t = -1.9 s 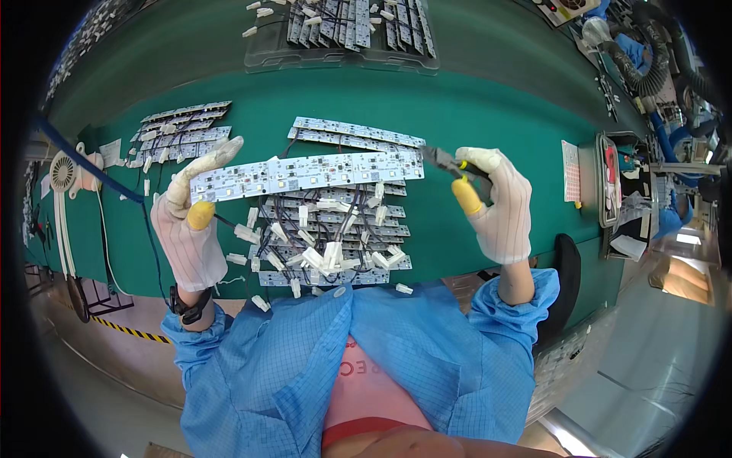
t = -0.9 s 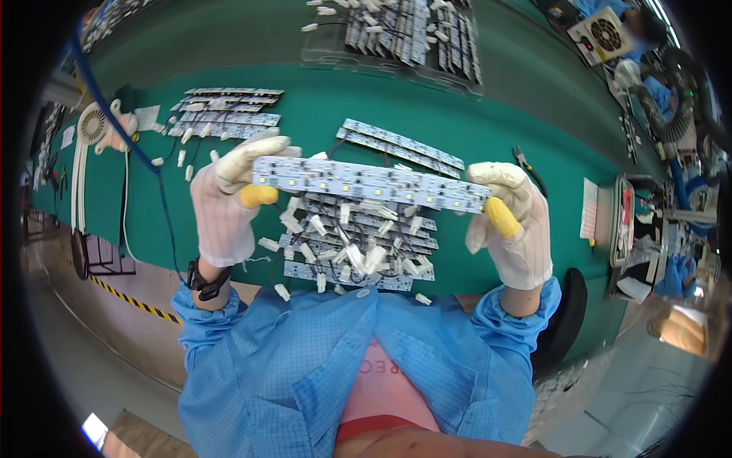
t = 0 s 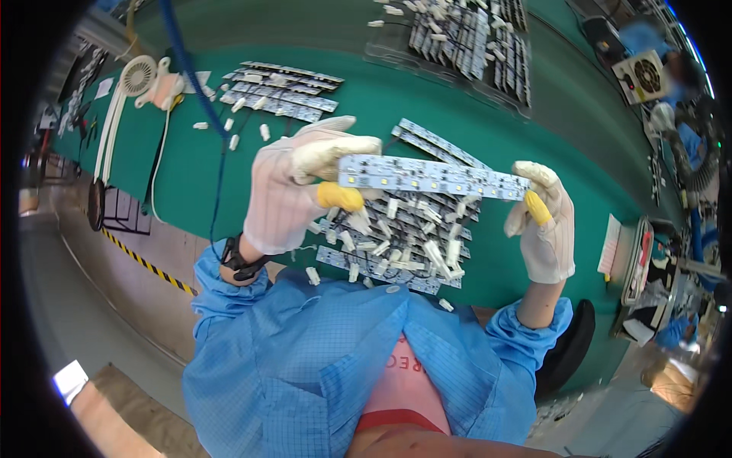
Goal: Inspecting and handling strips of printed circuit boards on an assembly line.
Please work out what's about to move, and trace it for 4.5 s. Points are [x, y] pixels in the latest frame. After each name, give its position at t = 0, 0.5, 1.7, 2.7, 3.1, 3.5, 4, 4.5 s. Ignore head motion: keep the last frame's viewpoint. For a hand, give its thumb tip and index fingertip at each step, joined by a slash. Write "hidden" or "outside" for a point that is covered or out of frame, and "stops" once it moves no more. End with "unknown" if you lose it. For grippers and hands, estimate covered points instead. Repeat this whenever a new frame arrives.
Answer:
long white circuit board strip: [437, 177] [431, 174] [419, 168] [418, 159] [417, 140] [300, 64] stops
long white circuit board strip: [446, 144] [446, 144] [446, 144] [446, 144] [448, 144] [450, 144] [449, 182] [440, 177]
left hand: [366, 202]/[370, 143] [355, 185]/[349, 130] [313, 133]/[313, 101] [326, 133]/[337, 106] [330, 110]/[352, 101] [248, 51]/[259, 36] [378, 199]/[384, 150] [369, 187]/[364, 144]
right hand: [537, 185]/[520, 169] [533, 186]/[518, 171] [532, 218]/[511, 178] [540, 190]/[500, 194] [495, 191]/[499, 143] [486, 176]/[494, 155] [527, 196]/[542, 148] [550, 197]/[528, 174]

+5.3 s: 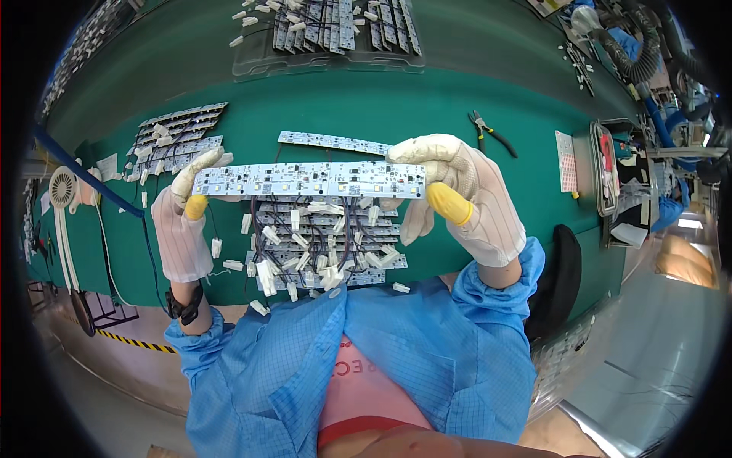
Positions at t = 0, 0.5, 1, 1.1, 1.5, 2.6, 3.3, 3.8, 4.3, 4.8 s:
long white circuit board strip: [309, 179] [303, 175] [300, 168] [304, 166] [306, 164] [293, 152] [189, 102] stops
long white circuit board strip: [337, 142] [337, 142] [337, 142] [337, 142] [337, 142] [337, 142] [345, 145] [338, 173] [328, 177] [313, 183]
left hand: [205, 179]/[212, 151] [222, 218]/[221, 160] [223, 182]/[214, 139] [219, 169]/[208, 138] [217, 211]/[228, 174] [215, 184]/[218, 133] [190, 145]/[216, 95] [273, 224]/[259, 179] [255, 227]/[245, 177] [221, 218]/[217, 165]
right hand: [435, 188]/[400, 153] [454, 182]/[416, 129] [439, 170]/[410, 126] [442, 186]/[400, 135] [424, 129]/[404, 116] [411, 147]/[401, 126] [450, 150]/[450, 130] [457, 142]/[442, 107] [459, 157]/[435, 128] [433, 180]/[416, 143]

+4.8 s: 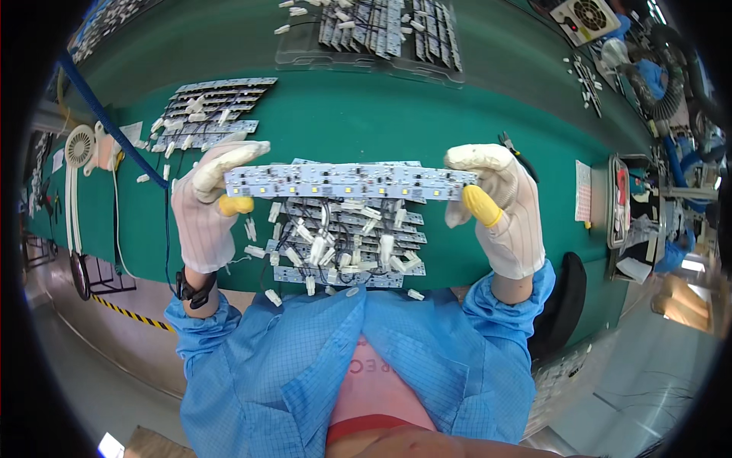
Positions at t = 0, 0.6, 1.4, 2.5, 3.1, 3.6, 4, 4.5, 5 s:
long white circuit board strip: [350, 181] [341, 172] [357, 161] [351, 163] [338, 143] [236, 81] hidden hidden hidden
stack of wired circuit board strips: [210, 113] [210, 113] [210, 113] [210, 113] [210, 113] [210, 113] [208, 111] [189, 23] [161, 40]
long white circuit board strip: [328, 174] [328, 174] [328, 174] [328, 174] [328, 174] [348, 177] [349, 162] [349, 174] [349, 196]
left hand: [256, 202]/[255, 148] [243, 187]/[241, 134] [266, 184]/[255, 135] [243, 150]/[258, 128] [210, 154]/[261, 107] [193, 79]/[198, 57] [188, 165]/[182, 121] [166, 47]/[157, 26] [233, 113]/[268, 83]
right hand: [474, 193]/[455, 156] [463, 190]/[449, 152] [471, 174]/[451, 138] [445, 185]/[440, 170] [459, 149]/[441, 140] [426, 158]/[416, 137] [411, 165]/[397, 149] [408, 166]/[405, 144] [441, 170]/[437, 150]

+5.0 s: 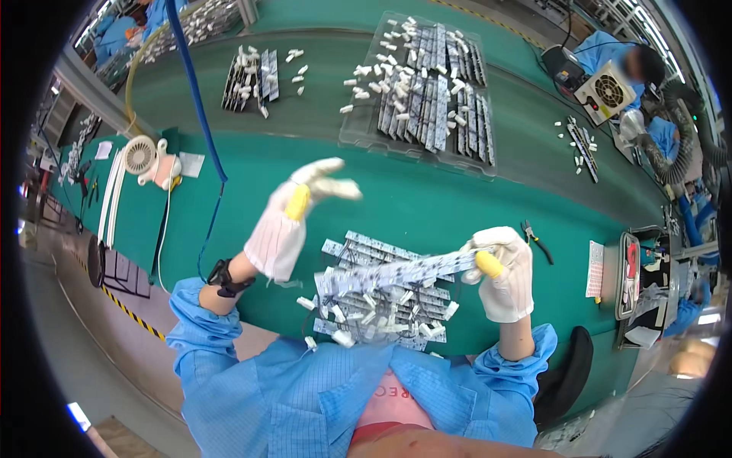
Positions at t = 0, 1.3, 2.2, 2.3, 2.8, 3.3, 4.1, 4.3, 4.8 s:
long white circuit board strip: [400, 273] [403, 258] [401, 257] [403, 254] [398, 249] [396, 247] [394, 243] stops
left hand: [313, 187]/[339, 164] [335, 273]/[336, 227] [304, 253]/[306, 206] [301, 232]/[308, 200] [303, 244]/[306, 202] [335, 289]/[338, 219] [313, 215]/[317, 188] [302, 208]/[310, 187] [308, 231]/[330, 217]
right hand: [471, 256]/[470, 240] [496, 263]/[489, 237] [485, 277]/[470, 243] [501, 281]/[473, 241] [487, 267]/[472, 236] [483, 246]/[472, 224] [478, 280]/[465, 245] [479, 286]/[457, 242] [482, 242]/[466, 228]

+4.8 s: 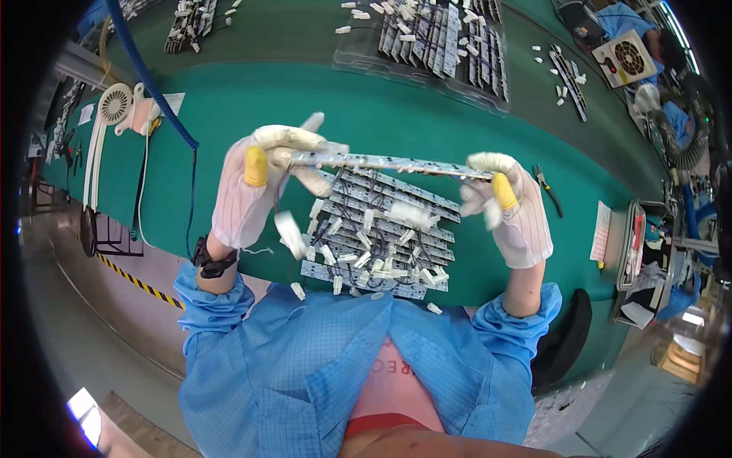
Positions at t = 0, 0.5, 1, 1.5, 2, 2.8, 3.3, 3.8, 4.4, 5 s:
long white circuit board strip: [391, 164] [383, 163] [345, 164] [248, 103] stops
small bunch of circuit board strips: [568, 82] [568, 82] [568, 82] [550, 59] [559, 96] [412, 141] stops
short white circuit board: hidden hidden hidden hidden hidden [426, 105] [466, 91] [427, 162] [420, 171] [416, 169]
left hand: [285, 152]/[314, 137] [289, 149]/[305, 119] [257, 127]/[272, 115] [360, 170]/[368, 167] [370, 154]/[374, 153] [365, 152]/[376, 136] [365, 141]/[372, 117] [410, 181]/[414, 149] [399, 201]/[402, 154] [392, 188]/[392, 145]
right hand: [497, 177]/[475, 160] [496, 197]/[465, 191] [442, 220]/[443, 158] [536, 75]/[562, 50] [549, 101]/[549, 83] [501, 125]/[489, 101] [461, 106]/[465, 83] [432, 192]/[444, 146] [449, 185]/[441, 158] [446, 204]/[441, 156]

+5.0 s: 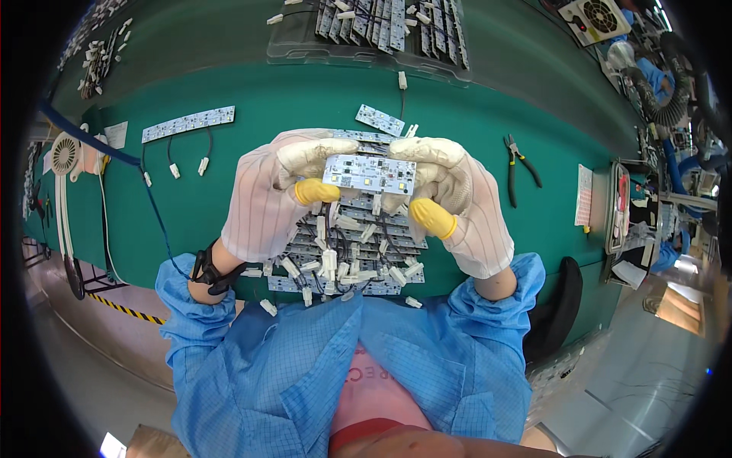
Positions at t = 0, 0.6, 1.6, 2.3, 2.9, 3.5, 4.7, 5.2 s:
short white circuit board: [369, 174] [368, 177] [335, 149] [183, 109] stops
short white circuit board: [380, 120] [380, 120] [380, 120] [386, 177] [382, 180] [379, 187] [323, 158] [377, 162]
left hand: [347, 196]/[341, 145] [340, 202]/[334, 147] [300, 155]/[315, 127] [338, 218]/[346, 122] [359, 209]/[358, 161] [348, 220]/[351, 163] [309, 169]/[308, 135] [356, 184]/[356, 155]
right hand: [408, 214]/[399, 150] [402, 211]/[403, 149] [401, 170]/[399, 134] [396, 196]/[394, 142] [407, 192]/[401, 158] [414, 204]/[408, 158] [565, 128]/[577, 110] [592, 185]/[596, 173]

